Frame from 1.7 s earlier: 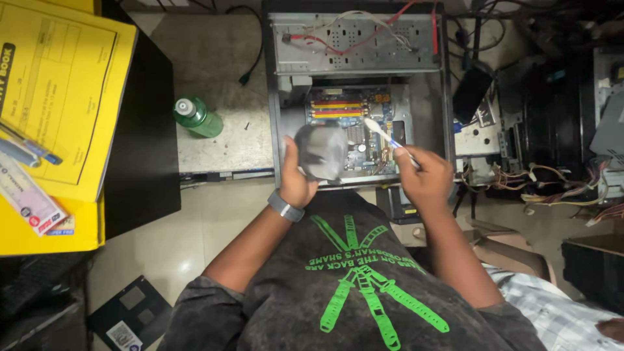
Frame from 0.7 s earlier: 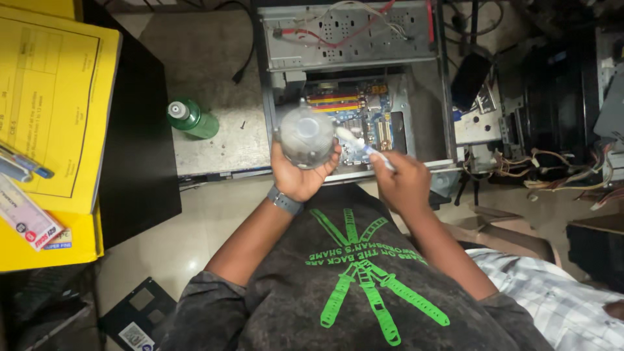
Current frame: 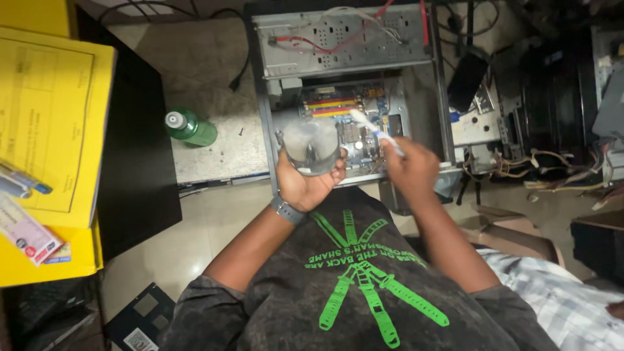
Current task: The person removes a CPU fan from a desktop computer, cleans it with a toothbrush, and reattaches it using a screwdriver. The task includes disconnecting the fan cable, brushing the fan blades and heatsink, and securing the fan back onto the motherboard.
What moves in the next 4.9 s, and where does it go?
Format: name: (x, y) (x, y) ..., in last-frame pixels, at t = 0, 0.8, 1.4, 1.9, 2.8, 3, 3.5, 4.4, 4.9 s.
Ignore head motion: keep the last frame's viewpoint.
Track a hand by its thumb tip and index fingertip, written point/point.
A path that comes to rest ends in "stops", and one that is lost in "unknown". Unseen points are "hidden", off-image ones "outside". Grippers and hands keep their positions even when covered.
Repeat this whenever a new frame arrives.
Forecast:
round CPU fan with heatsink: (311, 145) (325, 145) (328, 145) (335, 150) (336, 148) stops
white and blue toothbrush: (379, 134) (385, 150) (366, 165) (379, 154) (377, 167) (377, 160) (384, 147) (405, 156) (390, 155)
left hand: (288, 134)/(331, 132) (295, 135)/(341, 136) (297, 131)/(336, 132) (312, 138)/(334, 134) (322, 143)/(321, 136) (317, 140)/(321, 139) (315, 141)/(321, 138) (346, 170)/(313, 127) (353, 173)/(310, 124)
right hand: (381, 149)/(386, 150) (389, 153)/(397, 149) (380, 168)/(391, 166) (383, 157)/(392, 156) (381, 168)/(390, 166) (384, 166)/(394, 163) (392, 152)/(401, 153) (411, 160)/(415, 158) (397, 160)/(404, 155)

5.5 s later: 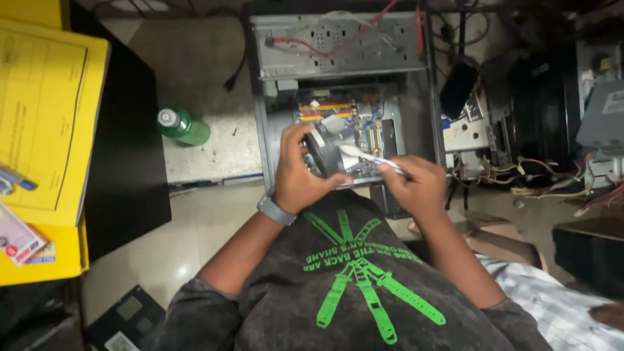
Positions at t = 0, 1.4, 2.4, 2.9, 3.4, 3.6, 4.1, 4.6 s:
round CPU fan with heatsink: (330, 145) (313, 133) (309, 137) (301, 136) (302, 143) stops
white and blue toothbrush: (376, 160) (416, 140) (446, 114) (433, 116) stops
left hand: (350, 185)/(310, 129) (292, 125)/(338, 120) (310, 150)/(284, 119) (299, 142)/(278, 118) (299, 149)/(278, 127) (298, 143)/(276, 122) (324, 156)/(294, 122) (319, 163)/(298, 121)
right hand: (392, 164)/(396, 160) (405, 151)/(408, 150) (439, 132)/(444, 118) (434, 130)/(441, 122) (441, 142)/(449, 137) (440, 141)/(446, 136) (429, 145)/(440, 136) (425, 145)/(438, 136)

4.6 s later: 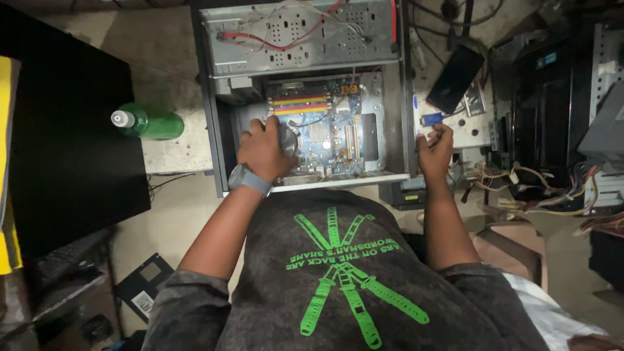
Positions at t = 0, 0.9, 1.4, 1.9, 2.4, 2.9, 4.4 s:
round CPU fan with heatsink: (279, 139) (282, 131) (272, 153) (276, 153) (279, 148) (286, 150) (286, 141)
left hand: (298, 161)/(274, 118) (302, 150)/(268, 112) (294, 163)/(258, 132) (295, 164)/(262, 132) (301, 163)/(266, 131) (305, 162)/(274, 129) (303, 161)/(278, 119)
right hand: (420, 136)/(435, 125) (421, 136)/(437, 125) (333, 128)/(325, 120) (342, 112)/(336, 106) (359, 94)/(360, 90) (436, 75)/(476, 54) (319, 140)/(319, 137)

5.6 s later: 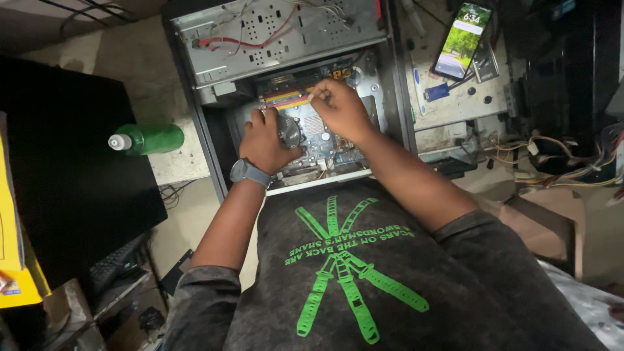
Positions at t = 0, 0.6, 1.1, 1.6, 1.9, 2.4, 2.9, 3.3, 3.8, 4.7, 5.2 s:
round CPU fan with heatsink: (284, 133) (287, 135) (290, 135) (291, 135) (292, 136) (294, 136) (293, 135) (292, 135) (284, 135) (293, 139) (296, 141)
left hand: (301, 153)/(272, 111) (298, 157)/(283, 112) (300, 156)/(285, 112) (302, 155)/(283, 111) (303, 159)/(283, 112) (304, 160)/(285, 114) (304, 158)/(285, 114) (305, 162)/(283, 114) (290, 144)/(273, 114) (277, 168)/(269, 149) (270, 164)/(264, 148)
right hand: (312, 99)/(312, 98) (312, 100)/(313, 95) (312, 99)/(314, 92) (312, 99)/(313, 93) (312, 100)/(314, 94) (311, 100)/(313, 95) (311, 101)/(314, 96) (310, 103)/(310, 96) (315, 102)/(316, 100) (308, 157)/(296, 114) (307, 163)/(296, 115)

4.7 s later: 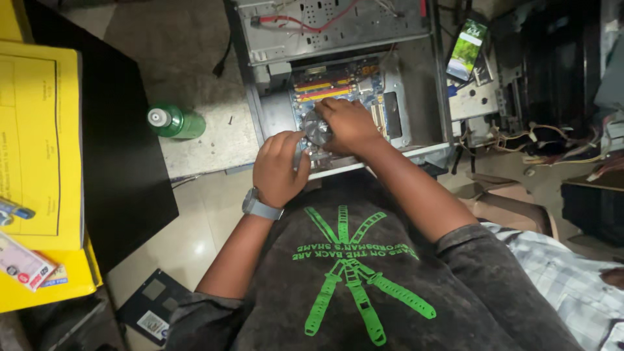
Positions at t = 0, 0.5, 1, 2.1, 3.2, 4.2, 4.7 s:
round CPU fan with heatsink: (318, 128) (320, 130) (325, 126) (334, 125) (307, 127) stops
long yellow-sleeved screwdriver shaft: hidden hidden hidden hidden (376, 145) (207, 88) (85, 207)
translucent yellow screwdriver handle: hidden hidden hidden (390, 182) (412, 202) (341, 164) (387, 162)
left hand: (306, 153)/(302, 133) (301, 148)/(298, 132) (332, 139)/(326, 120) (333, 117)/(332, 106) (353, 118)/(361, 110) (144, 61)/(198, 83) (27, 198)/(54, 214)
right hand: (327, 148)/(319, 105) (325, 154)/(319, 106) (493, 74)/(493, 69) (401, 168)/(398, 172) (401, 204)/(406, 195) (347, 178)/(320, 172) (373, 173)/(358, 155)

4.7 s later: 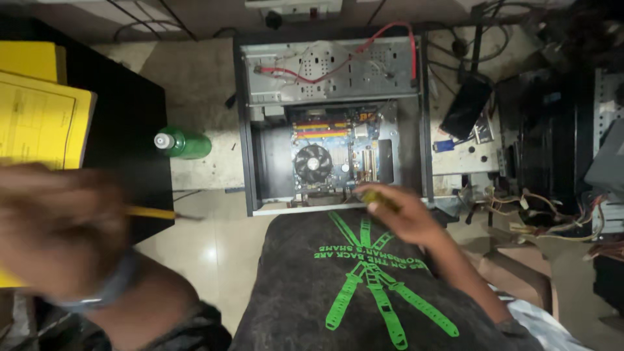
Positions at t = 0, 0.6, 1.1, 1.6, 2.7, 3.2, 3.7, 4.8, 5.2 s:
long yellow-sleeved screwdriver shaft: (107, 210) (261, 213) (260, 216) (262, 217) (272, 196) (274, 199) (281, 196) (318, 186) (327, 179)
translucent yellow screwdriver handle: (380, 200) (386, 191) (384, 194) (383, 198) (397, 196) (428, 207) (431, 208) (414, 200) (430, 203)
left hand: (63, 196)/(82, 212) (317, 207)/(317, 198) (318, 208)/(317, 201) (322, 212)/(315, 206) (342, 206)/(338, 201) (311, 207)/(311, 190) (317, 209)/(315, 190) (332, 194)/(344, 180) (309, 183)/(311, 164)
right hand: (367, 209)/(355, 191) (376, 200)/(371, 181) (376, 205)/(368, 187) (375, 208)/(363, 190) (389, 206)/(378, 191) (426, 215)/(411, 202) (424, 219)/(411, 203) (397, 207)/(399, 192) (418, 210)/(415, 194)

